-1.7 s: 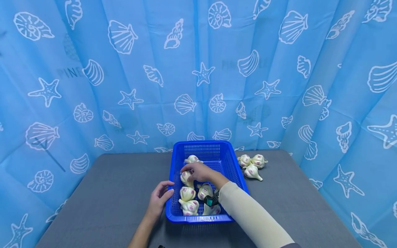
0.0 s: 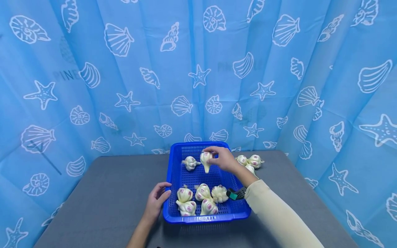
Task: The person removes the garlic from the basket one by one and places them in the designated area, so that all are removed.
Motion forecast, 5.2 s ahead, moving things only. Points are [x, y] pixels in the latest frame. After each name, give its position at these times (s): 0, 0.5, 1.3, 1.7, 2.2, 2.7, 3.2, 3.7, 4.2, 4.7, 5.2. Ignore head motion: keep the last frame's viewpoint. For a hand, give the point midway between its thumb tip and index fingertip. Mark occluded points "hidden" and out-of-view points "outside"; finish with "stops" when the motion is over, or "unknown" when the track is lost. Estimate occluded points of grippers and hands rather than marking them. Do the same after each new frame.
white garlic bulb with purple streaks: [206, 159] [220, 153] [250, 149] [260, 156] [267, 161] [268, 168] [266, 168] stops
right hand: [209, 156] [225, 150] [255, 148] [265, 154] [272, 159] [274, 166] [273, 166] [275, 160] [270, 152] [260, 143] [243, 139]

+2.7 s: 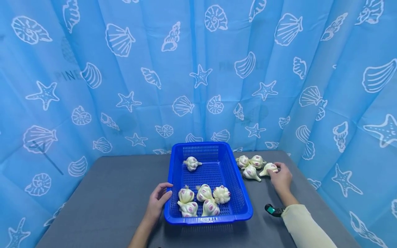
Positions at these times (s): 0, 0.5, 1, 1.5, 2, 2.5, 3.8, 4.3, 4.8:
right hand: [276, 167] [275, 167] [277, 160] [272, 152] [262, 144] [245, 139] [202, 153] [194, 161] [193, 166]

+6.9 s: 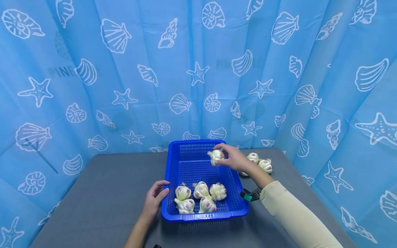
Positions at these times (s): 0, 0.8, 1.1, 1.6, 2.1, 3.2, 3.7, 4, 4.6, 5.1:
white garlic bulb with purple streaks: [216, 157] [242, 162] [247, 170] [249, 180] [249, 181] stops
right hand: [217, 156] [245, 159] [251, 168] [251, 177] [251, 178] [246, 159] [233, 152] [223, 148] [201, 161] [195, 179]

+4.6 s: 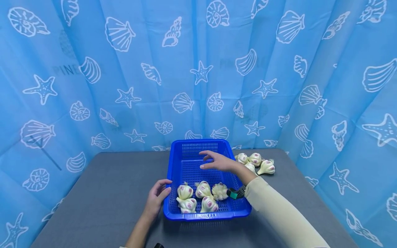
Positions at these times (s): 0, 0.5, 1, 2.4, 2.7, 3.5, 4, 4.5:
white garlic bulb with purple streaks: [203, 189] [203, 189] [202, 189] [209, 169] [213, 161] [238, 149] [256, 153] [267, 166]
right hand: [203, 160] [197, 179] [199, 187] [208, 168] [214, 161] [239, 146] [258, 151] [270, 163]

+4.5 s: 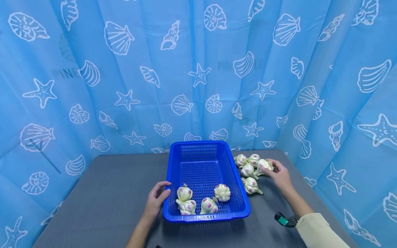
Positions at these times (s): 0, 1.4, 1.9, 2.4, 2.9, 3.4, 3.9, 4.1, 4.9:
white garlic bulb with purple streaks: [265, 166] [270, 179] stops
right hand: [268, 163] [278, 174] [281, 170] [273, 155] [253, 145] [227, 148] [212, 166] [210, 173] [214, 194]

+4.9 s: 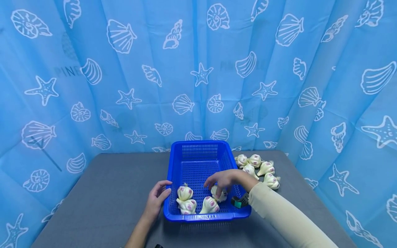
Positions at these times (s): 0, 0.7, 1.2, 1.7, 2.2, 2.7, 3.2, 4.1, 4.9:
white garlic bulb with purple streaks: [219, 193] [217, 185] [219, 168] [230, 154] [246, 152] [266, 158] [280, 163] [286, 175] [284, 178]
right hand: [215, 193] [217, 185] [221, 168] [231, 152] [248, 150] [266, 154] [280, 160] [291, 172] [293, 170]

